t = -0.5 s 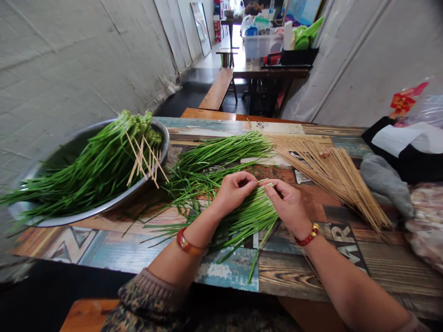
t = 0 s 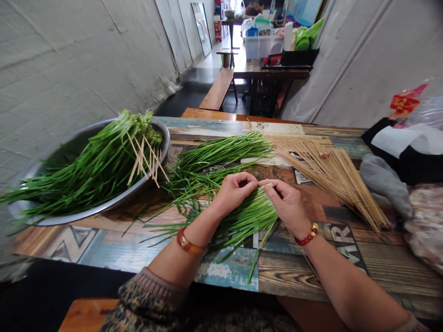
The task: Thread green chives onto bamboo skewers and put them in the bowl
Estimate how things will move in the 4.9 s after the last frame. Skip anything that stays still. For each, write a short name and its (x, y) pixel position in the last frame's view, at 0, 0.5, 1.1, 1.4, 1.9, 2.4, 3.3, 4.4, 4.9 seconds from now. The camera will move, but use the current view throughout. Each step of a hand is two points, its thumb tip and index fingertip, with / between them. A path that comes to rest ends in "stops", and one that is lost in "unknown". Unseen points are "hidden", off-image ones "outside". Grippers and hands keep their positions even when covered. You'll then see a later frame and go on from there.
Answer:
left hand: (259, 184)/(258, 189) (260, 185)/(258, 191) (259, 184)/(256, 190) (259, 184)/(255, 191) (260, 187)/(256, 193) (258, 187)/(260, 189) (259, 185)/(256, 191) (260, 188)/(257, 193) (264, 195)/(264, 191)
right hand: (265, 187)/(260, 186) (264, 188)/(260, 187) (264, 188)/(259, 186) (264, 188)/(259, 186) (264, 189)/(260, 188) (265, 188)/(262, 184) (263, 188)/(259, 187) (263, 189)/(260, 182) (277, 180)/(264, 178)

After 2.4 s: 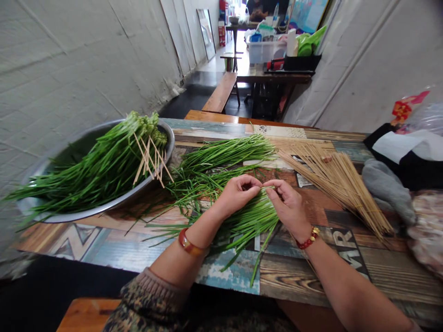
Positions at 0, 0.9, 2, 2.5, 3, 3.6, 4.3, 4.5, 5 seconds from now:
bamboo skewer of green chives: (255, 213) (255, 214) (255, 214) (259, 208) (241, 187) (238, 193) (196, 214) (196, 216) (206, 215)
left hand: (261, 189)/(262, 191) (262, 187)/(258, 193) (262, 190)/(259, 195) (267, 197)/(267, 194) (251, 166)/(246, 167) (220, 170)/(239, 147) (169, 170)/(204, 192) (168, 178)/(201, 193) (164, 168)/(203, 186)
right hand: (268, 190)/(264, 187) (266, 190)/(261, 189) (265, 191)/(262, 184) (280, 182)/(267, 180) (282, 188)/(271, 179) (320, 166)/(295, 173) (277, 176)/(264, 186) (270, 178)/(261, 188) (277, 184)/(266, 196)

